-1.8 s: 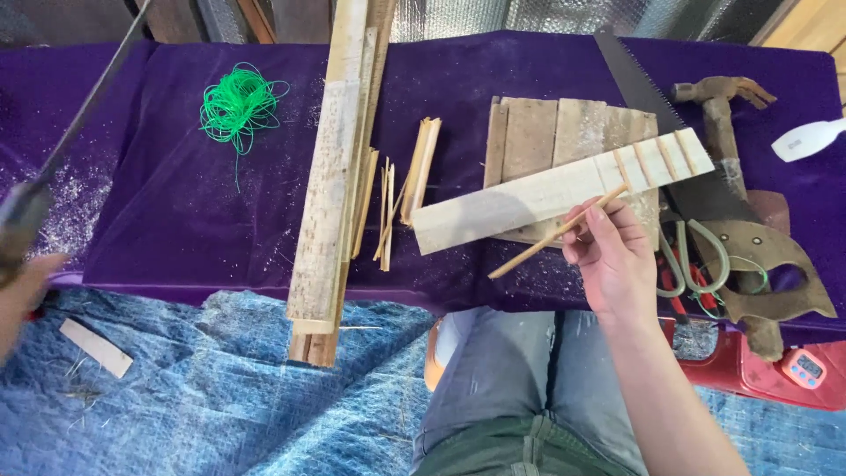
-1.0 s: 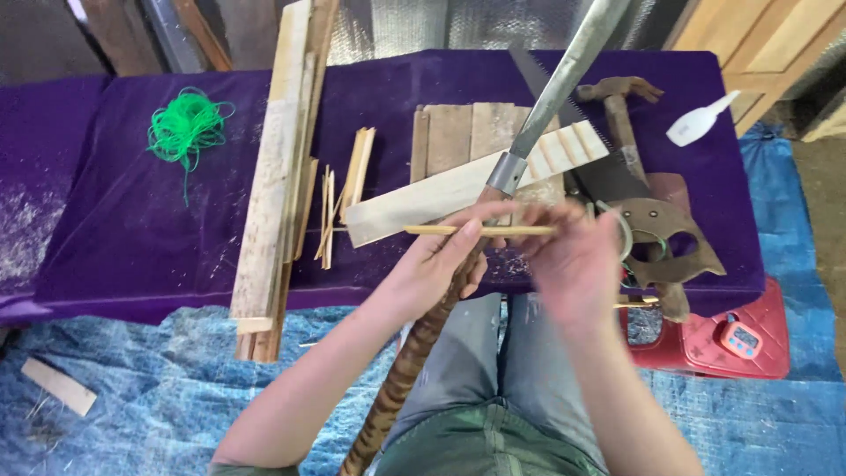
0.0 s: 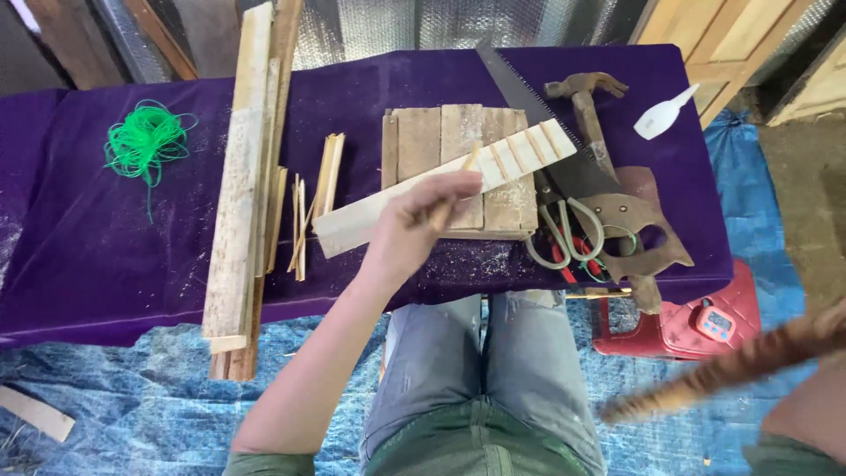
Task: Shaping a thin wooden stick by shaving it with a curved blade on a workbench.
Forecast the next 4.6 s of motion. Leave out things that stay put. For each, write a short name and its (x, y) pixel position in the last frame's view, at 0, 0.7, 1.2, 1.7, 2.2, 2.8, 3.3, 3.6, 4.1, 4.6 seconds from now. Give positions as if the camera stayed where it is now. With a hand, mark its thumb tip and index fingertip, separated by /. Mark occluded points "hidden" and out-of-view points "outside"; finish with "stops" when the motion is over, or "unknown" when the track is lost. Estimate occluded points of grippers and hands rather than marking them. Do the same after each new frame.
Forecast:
curved billhook with long wooden handle: (767, 352) (619, 244) (629, 241) (619, 245) (611, 249) (611, 212) (587, 216) stops
thin wooden stick: (456, 185) (487, 183) (375, 145) (350, 175) (350, 153) (541, 190) (523, 191) (519, 190) (521, 192) (519, 201)
pale wooden slat with cross strips: (446, 186) (446, 186) (446, 186) (435, 173) (409, 157) stops
left hand: (461, 202)/(481, 185) (496, 211)/(475, 151) (390, 196)/(388, 190) (405, 232)/(376, 193) (375, 196)/(381, 171) (516, 222)/(530, 186) (526, 201)/(526, 193) (523, 199)/(520, 193) (523, 202)/(523, 192) (530, 207)/(520, 200)
right hand: (845, 130)/(819, 95) (627, 203)/(581, 184) (619, 225)/(595, 192) (610, 233)/(588, 199) (610, 230)/(577, 207) (632, 170)/(569, 198) (597, 182)/(552, 161) (592, 190)/(553, 169) (590, 191)/(564, 151) (597, 193)/(564, 156)

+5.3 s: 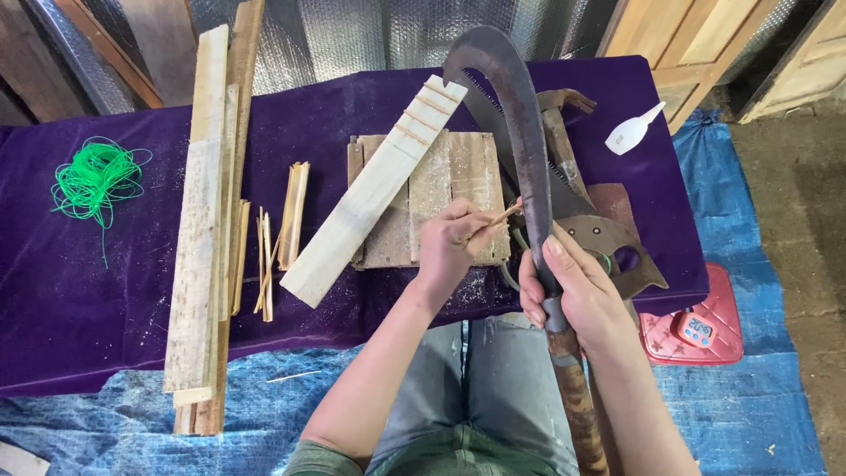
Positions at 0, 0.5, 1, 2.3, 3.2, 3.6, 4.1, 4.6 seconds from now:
curved billhook with long wooden handle: (545, 262) (534, 268) (522, 268) (535, 269) (536, 271) (538, 274) (533, 275) (520, 265)
left hand: (501, 229)/(501, 222) (497, 230)/(495, 232) (513, 251)/(499, 250) (488, 227)/(488, 228) (491, 229)/(493, 227) (486, 227)/(491, 222) (491, 226)/(491, 223) (465, 241)/(457, 206)
right hand: (550, 241)/(518, 203) (540, 243)/(498, 232) (525, 242)/(494, 270) (533, 251)/(512, 270) (536, 257)/(506, 241) (537, 263)/(512, 219) (532, 254)/(514, 210) (516, 255)/(505, 211)

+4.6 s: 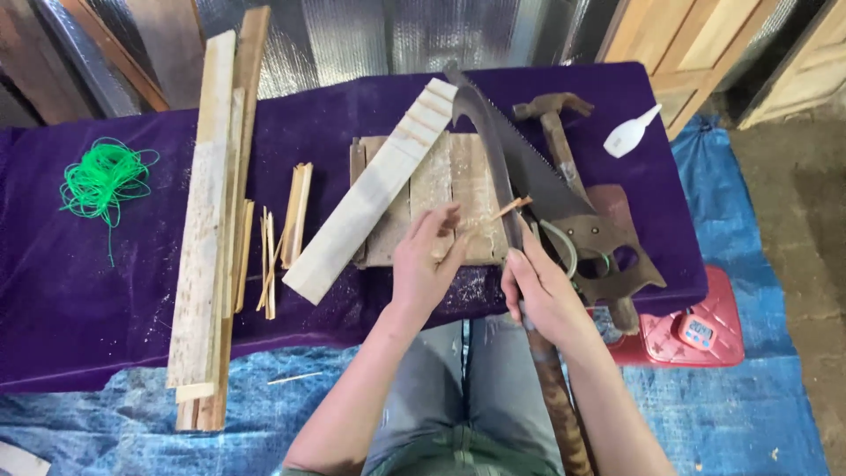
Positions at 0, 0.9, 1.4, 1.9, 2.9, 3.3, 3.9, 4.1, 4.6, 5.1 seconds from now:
curved billhook with long wooden handle: (520, 262) (539, 269) (545, 280) (532, 278) (491, 302) (468, 324) (468, 333) (470, 329) (500, 322) (483, 331)
thin wooden stick: (486, 221) (426, 232) (436, 224) (438, 223) (431, 239) (431, 227) (431, 231) (430, 229) (430, 225) (438, 243)
left hand: (466, 239)/(458, 205) (375, 236)/(390, 234) (382, 211)/(381, 195) (395, 213)/(387, 202) (424, 238)/(426, 227) (405, 243)/(411, 234) (402, 244)/(405, 246) (410, 240)/(411, 242) (421, 225)/(422, 228) (423, 251)/(419, 251)
right hand: (515, 252)/(505, 210) (531, 259)/(538, 212) (541, 267)/(517, 230) (528, 271)/(520, 221) (492, 304)/(467, 276) (465, 332)/(452, 306) (468, 351)/(449, 322) (471, 351)/(455, 317) (492, 321)/(477, 298) (474, 338)/(474, 307)

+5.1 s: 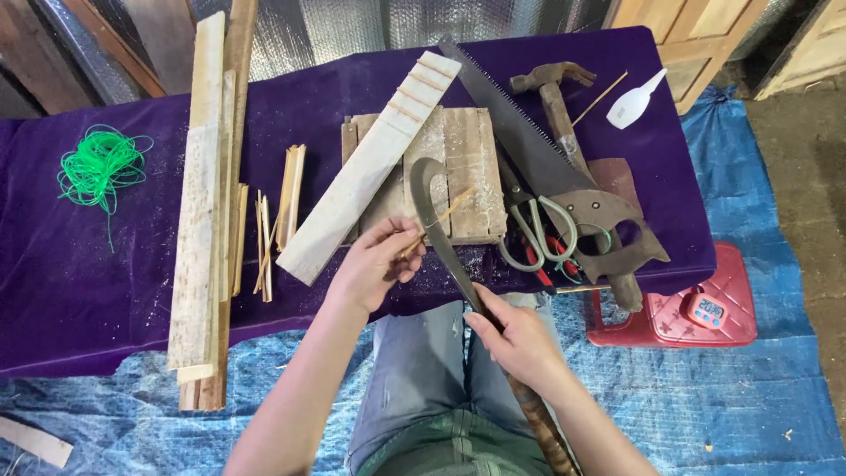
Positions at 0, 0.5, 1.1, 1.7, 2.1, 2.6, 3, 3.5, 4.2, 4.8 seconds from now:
curved billhook with long wooden handle: (481, 311) (475, 305) (546, 255) (511, 259) (527, 249) (551, 241) stops
thin wooden stick: (434, 222) (428, 224) (426, 217) (466, 251) (487, 219) (506, 203) stops
left hand: (418, 231)/(414, 230) (410, 230)/(411, 230) (396, 230)/(407, 230) (435, 276)/(450, 274) (486, 236)/(487, 221) (499, 215)/(506, 208) (493, 215)/(503, 209) (498, 210)/(506, 208) (492, 216)/(503, 207) (489, 215)/(498, 206)
right hand: (471, 317)/(472, 287) (465, 318)/(469, 282) (542, 253)/(526, 229) (511, 263)/(500, 215) (528, 248)/(515, 191) (555, 230)/(529, 175) (552, 233)/(527, 180) (548, 236)/(525, 182) (550, 242)/(532, 183) (552, 233)/(538, 179)

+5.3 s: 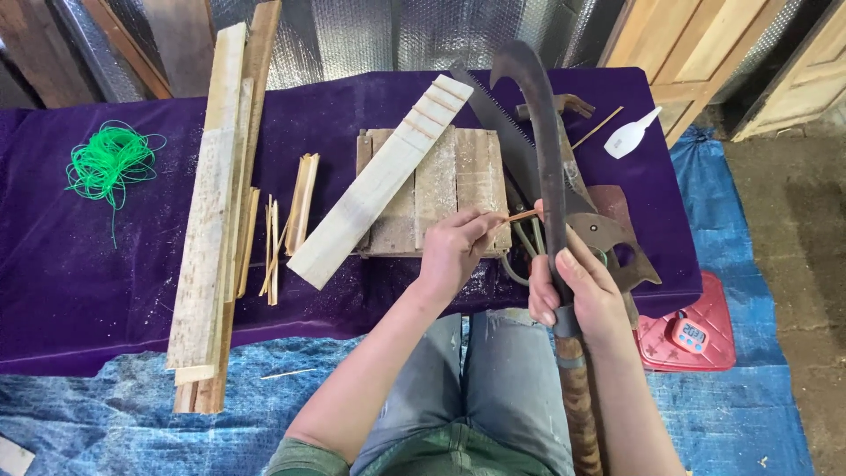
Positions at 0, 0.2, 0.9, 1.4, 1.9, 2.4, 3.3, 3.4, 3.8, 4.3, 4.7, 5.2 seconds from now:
curved billhook with long wooden handle: (559, 262) (557, 263) (556, 260) (548, 260) (523, 265) (536, 274) (544, 292) (533, 305) (490, 334) (467, 334) (487, 328) (506, 318)
thin wooden stick: (508, 219) (507, 220) (508, 215) (506, 213) (514, 211) (458, 206) (468, 284) (469, 305) (488, 276) (483, 262) (472, 274) (448, 267)
left hand: (496, 231)/(508, 223) (496, 231)/(508, 223) (490, 226)/(504, 221) (491, 222)/(500, 210) (519, 212)/(521, 206) (424, 182)/(428, 166) (426, 309)/(438, 296) (431, 325)/(450, 332) (436, 279)/(450, 294) (427, 284)/(447, 270) (424, 288)/(437, 287) (413, 274)/(422, 286)
right hand: (560, 253)/(537, 205) (558, 253)/(537, 204) (556, 251)/(539, 201) (551, 250)/(542, 195) (524, 252)/(516, 213) (538, 252)/(503, 232) (543, 289)/(519, 246) (530, 307)/(519, 253) (486, 351)/(489, 283) (459, 345)/(462, 266) (476, 333)/(481, 260) (499, 323)/(501, 256)

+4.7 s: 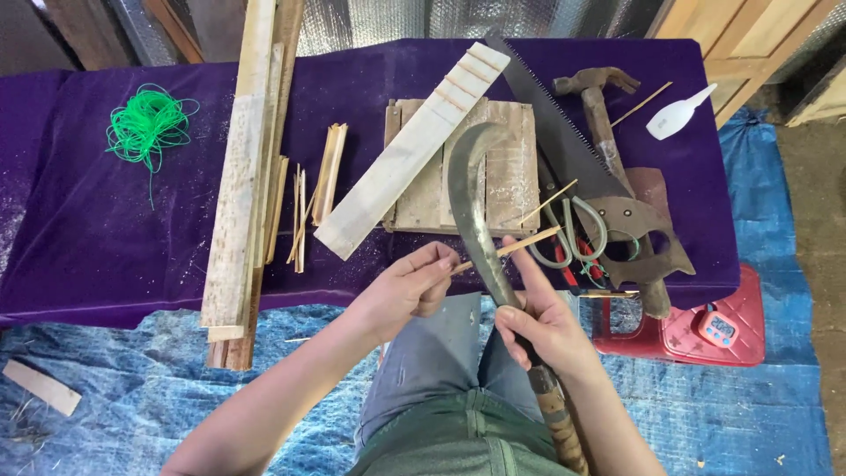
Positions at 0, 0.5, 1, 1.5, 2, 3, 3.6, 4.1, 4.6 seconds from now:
curved billhook with long wooden handle: (510, 307) (530, 298) (522, 296) (485, 307) (505, 305) (531, 286) (535, 286) (548, 288) (508, 308)
thin wooden stick: (498, 253) (474, 244) (473, 251) (480, 236) (460, 243) (476, 267) (504, 289) (481, 289) (481, 257)
left hand: (449, 264)/(462, 263) (439, 249)/(447, 261) (429, 260)/(441, 264) (438, 245)/(452, 244) (432, 246)/(450, 256) (453, 291)/(459, 283) (495, 315)/(499, 316) (484, 299)/(487, 293) (480, 283)/(484, 274)
right hand: (500, 311)/(509, 239) (523, 303)/(529, 236) (516, 303)/(525, 234) (474, 323)/(477, 250) (497, 319)/(501, 243) (511, 295)/(522, 215) (519, 293)/(528, 219) (532, 286)/(540, 220) (498, 328)/(494, 254)

